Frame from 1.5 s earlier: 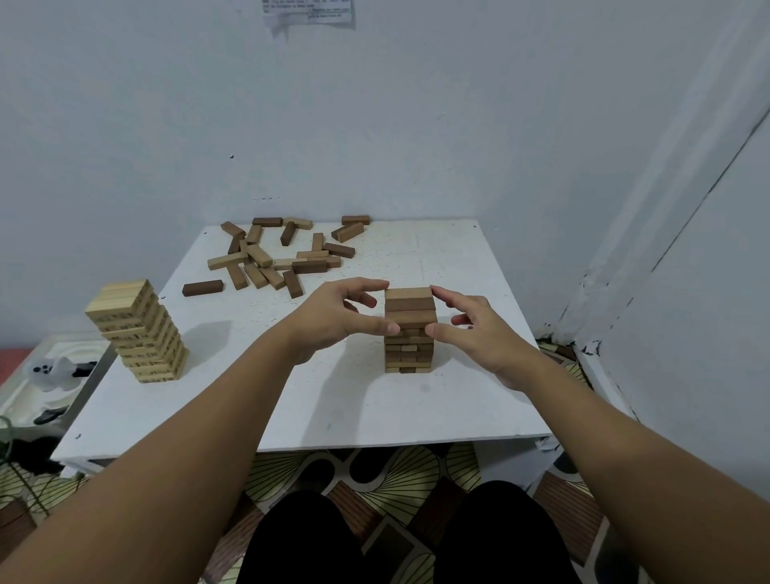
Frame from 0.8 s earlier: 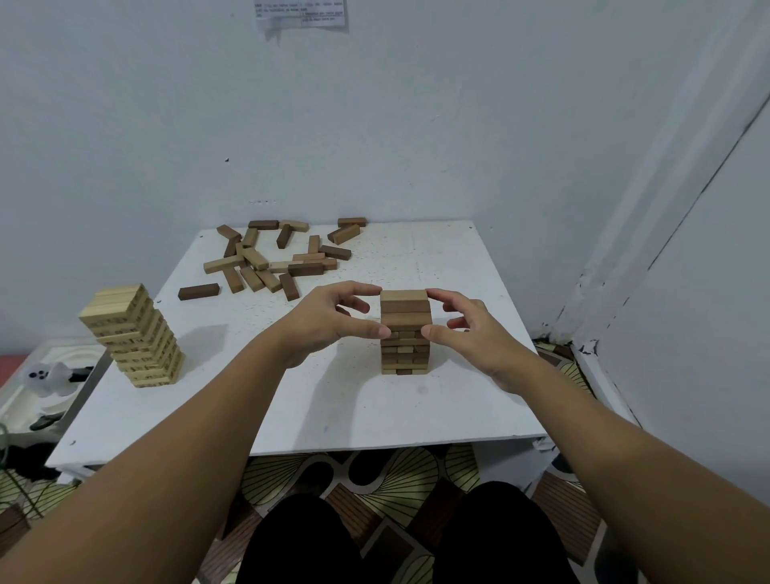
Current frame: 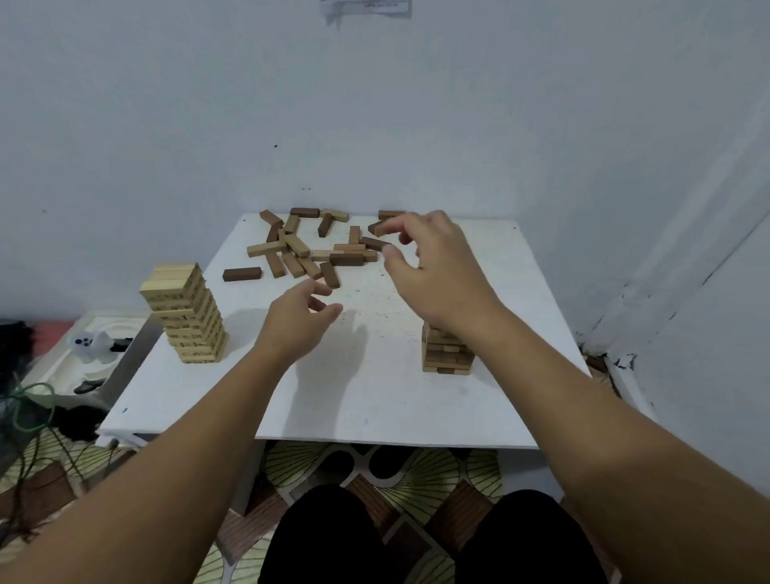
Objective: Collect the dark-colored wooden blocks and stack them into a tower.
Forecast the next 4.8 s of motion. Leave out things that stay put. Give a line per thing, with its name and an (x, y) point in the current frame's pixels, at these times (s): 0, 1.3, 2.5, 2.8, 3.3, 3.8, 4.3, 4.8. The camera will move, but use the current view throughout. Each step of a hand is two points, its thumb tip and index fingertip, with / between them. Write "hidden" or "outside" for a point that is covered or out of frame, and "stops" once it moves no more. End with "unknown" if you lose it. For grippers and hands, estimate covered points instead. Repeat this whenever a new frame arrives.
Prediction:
light brown wooden block: (309, 267) (311, 278) (308, 276) (307, 276) (312, 280) (318, 332) (320, 357) (319, 355)
dark brown wooden block: (330, 275) (327, 277) (320, 280) (320, 279) (324, 285) (332, 335) (335, 352) (335, 350)
dark brown wooden block: (346, 259) (346, 259) (337, 268) (335, 274) (337, 284) (347, 334) (351, 350) (350, 350)
left hand: (340, 300)/(331, 291) (310, 292)/(318, 291) (321, 293)/(321, 283) (323, 293)/(320, 281) (327, 300)/(324, 291) (335, 350)/(331, 336) (340, 372)/(329, 338) (341, 372)/(325, 344)
right hand: (390, 244)/(381, 228) (340, 294)/(333, 280) (344, 272)/(348, 267) (342, 272)/(342, 273) (342, 286)/(343, 292) (353, 338)/(353, 347) (355, 355)/(359, 349) (355, 356)/(359, 341)

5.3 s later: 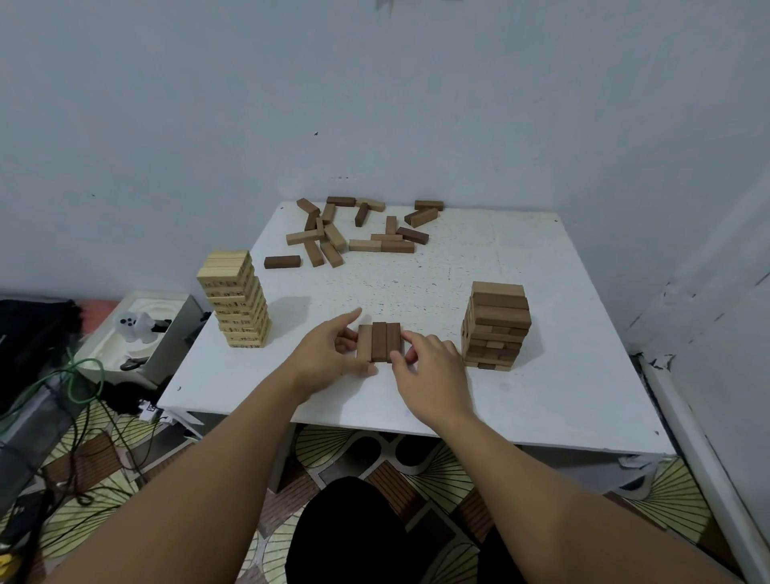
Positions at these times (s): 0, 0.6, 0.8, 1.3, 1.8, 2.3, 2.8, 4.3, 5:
light brown wooden block: (365, 342) (366, 342) (366, 343) (368, 344) (366, 344) (356, 333) (372, 278) (489, 285) (485, 291)
dark brown wooden block: (379, 341) (380, 342) (381, 342) (383, 344) (381, 345) (372, 334) (391, 281) (508, 288) (503, 293)
dark brown wooden block: (393, 340) (395, 339) (395, 340) (397, 342) (396, 344) (388, 333) (411, 280) (528, 289) (522, 293)
left hand: (376, 373)/(360, 310) (380, 370)/(376, 325) (381, 369)/(378, 325) (381, 371)/(378, 325) (380, 371)/(379, 327) (370, 362)/(373, 315) (387, 318)/(396, 260) (511, 316)/(508, 261) (504, 318)/(502, 272)
right hand: (395, 349)/(400, 328) (399, 354)/(401, 328) (399, 356)/(401, 330) (401, 359)/(401, 324) (395, 362)/(398, 322) (377, 360)/(390, 306) (394, 312)/(400, 252) (514, 314)/(511, 263) (511, 317)/(505, 269)

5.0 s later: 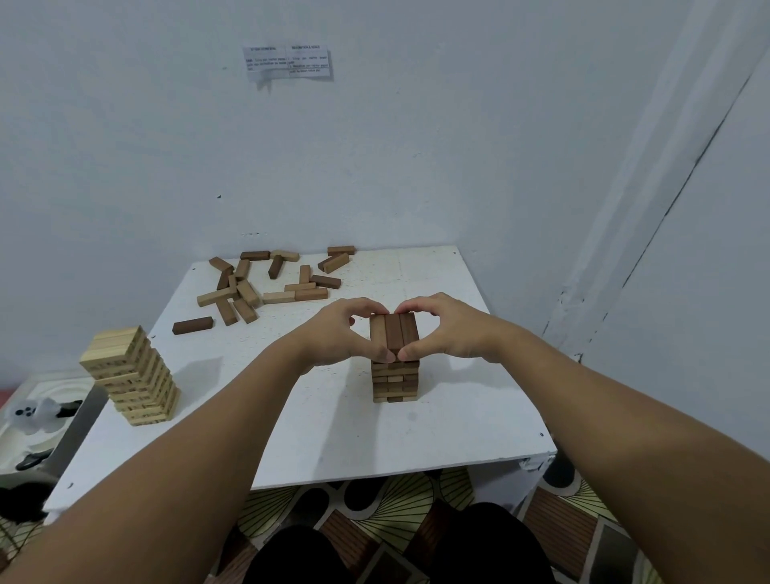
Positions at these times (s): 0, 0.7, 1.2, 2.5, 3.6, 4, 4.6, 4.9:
medium brown wooden block: (244, 309) (244, 309) (244, 309) (248, 309) (254, 321) stops
pale tan wooden block: (278, 297) (278, 297) (278, 297) (273, 296) (268, 318) stops
reddish brown wooden block: (310, 294) (310, 294) (310, 294) (310, 294) (310, 294) (299, 303) (277, 318) (277, 319)
left hand: (393, 357)/(391, 313) (393, 359)/(390, 314) (351, 326)/(336, 283) (255, 321)/(254, 313) (263, 322)/(263, 314) (270, 318)/(266, 312) (263, 322)/(263, 315) (280, 324)/(265, 311)
right hand: (398, 354)/(393, 310) (397, 354)/(394, 311) (399, 277)/(399, 251) (276, 314)/(279, 292) (307, 318)/(303, 289) (304, 322)/(292, 300) (284, 311)/(285, 323) (288, 309)/(285, 304)

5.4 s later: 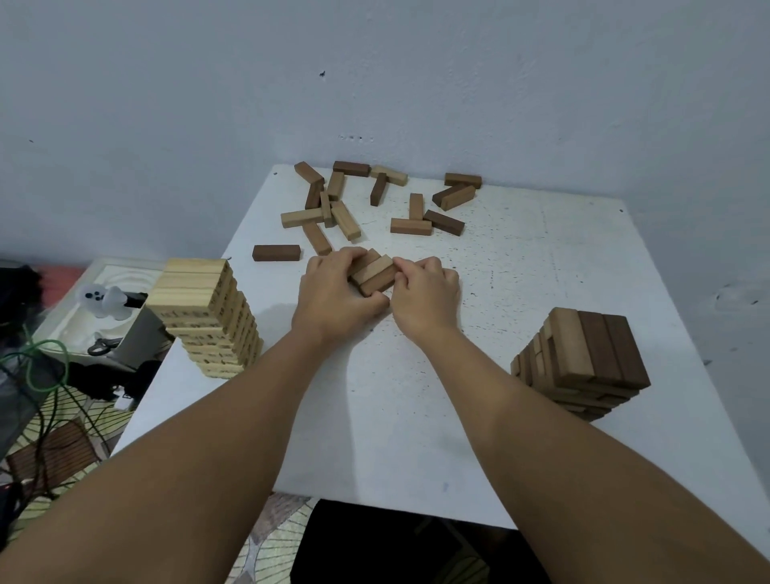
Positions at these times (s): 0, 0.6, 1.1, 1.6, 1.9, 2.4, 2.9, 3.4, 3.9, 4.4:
medium brown wooden block: (363, 261) (376, 326) (386, 347) (385, 350) (384, 349) (388, 352) (385, 351) (378, 357) (386, 345) (539, 296)
pale tan wooden block: (372, 270) (379, 344) (386, 364) (384, 367) (384, 365) (388, 367) (387, 368) (383, 373) (388, 366) (542, 322)
reddish brown wooden block: (379, 281) (382, 363) (385, 380) (385, 383) (385, 382) (391, 384) (389, 383) (385, 390) (387, 388) (536, 347)
left hand: (380, 297)/(368, 256) (388, 388)/(382, 308) (387, 397)/(376, 343) (387, 403)/(377, 373) (383, 400)/(371, 341) (382, 407)/(370, 332) (373, 404)/(369, 335) (374, 413)/(371, 343) (365, 419)/(375, 326) (499, 360)/(534, 290)
right hand: (404, 270)/(396, 254) (406, 354)/(406, 312) (408, 370)/(407, 329) (405, 378)/(408, 328) (411, 384)/(410, 326) (410, 391)/(419, 322) (410, 393)/(418, 323) (391, 404)/(393, 339) (391, 408)/(399, 326) (543, 366)/(548, 279)

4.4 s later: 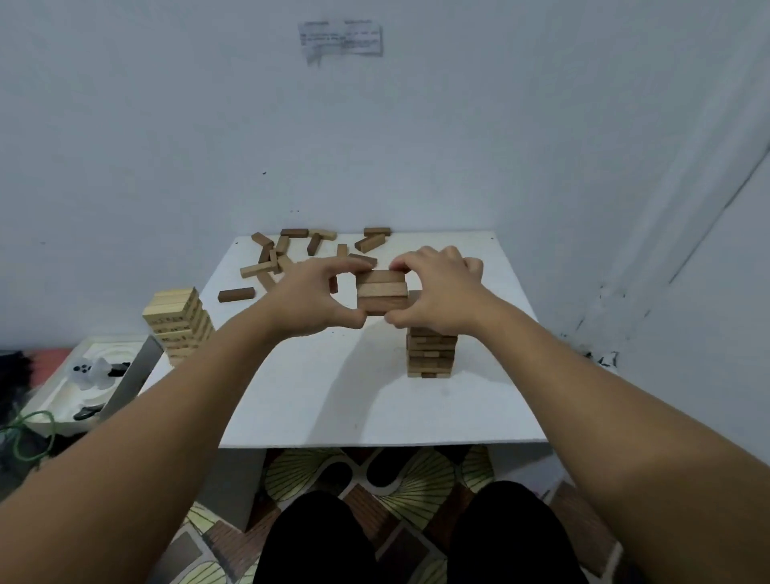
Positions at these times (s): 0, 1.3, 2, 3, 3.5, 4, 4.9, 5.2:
medium brown wooden block: (380, 276) (433, 288) stops
pale tan wooden block: (383, 289) (435, 299) stops
reddish brown wooden block: (383, 305) (438, 310) stops
dark brown wooden block: (237, 294) (237, 294) (237, 294) (237, 294) (237, 294) (237, 294) (243, 287) (254, 289)
left hand: (362, 315)/(374, 271) (420, 318)/(416, 273) (420, 321)/(409, 277) (416, 314)/(398, 273) (338, 292)/(327, 275) (289, 316)/(284, 305) (273, 291)/(275, 293) (273, 293)/(276, 291)
right hand: (386, 313)/(387, 267) (441, 319)/(445, 268) (464, 293)/(452, 283) (477, 292)/(469, 267) (376, 264)/(374, 249) (319, 322)/(314, 301) (309, 290)/(293, 272) (314, 290)/(294, 259)

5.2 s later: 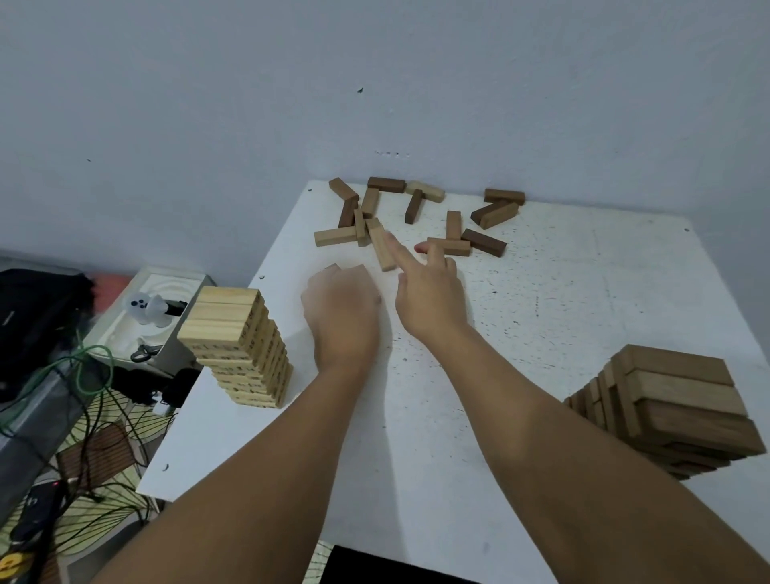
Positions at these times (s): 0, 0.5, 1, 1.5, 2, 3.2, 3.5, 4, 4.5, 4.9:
dark brown wooden block: (331, 273) (355, 281) (375, 290) (403, 369) (420, 423) (418, 449) (421, 451) (422, 450) (417, 446) (412, 416)
medium brown wooden block: hidden (374, 283) (390, 297) (422, 373) (443, 420) (441, 447) (442, 449) (442, 450) (439, 449) (439, 416)
pale tan wooden block: (384, 249) (388, 270) (406, 296) (440, 372) (461, 424) (465, 444) (464, 446) (462, 446) (461, 444) (464, 410)
left hand: (359, 283)/(360, 277) (368, 283)/(374, 277) (380, 299)/(385, 305) (411, 381)/(416, 376) (438, 435)/(432, 395) (421, 504)/(434, 413) (433, 500)/(437, 421) (445, 494)/(435, 402) (436, 487)/(437, 396) (438, 476)/(443, 362)
right hand: (412, 281)/(390, 232) (393, 283)/(384, 269) (413, 312)/(406, 311) (448, 400)/(436, 381) (447, 449)/(460, 378) (456, 484)/(460, 393) (448, 483)/(452, 400) (444, 494)/(446, 410) (438, 498)/(447, 405) (434, 473)/(449, 366)

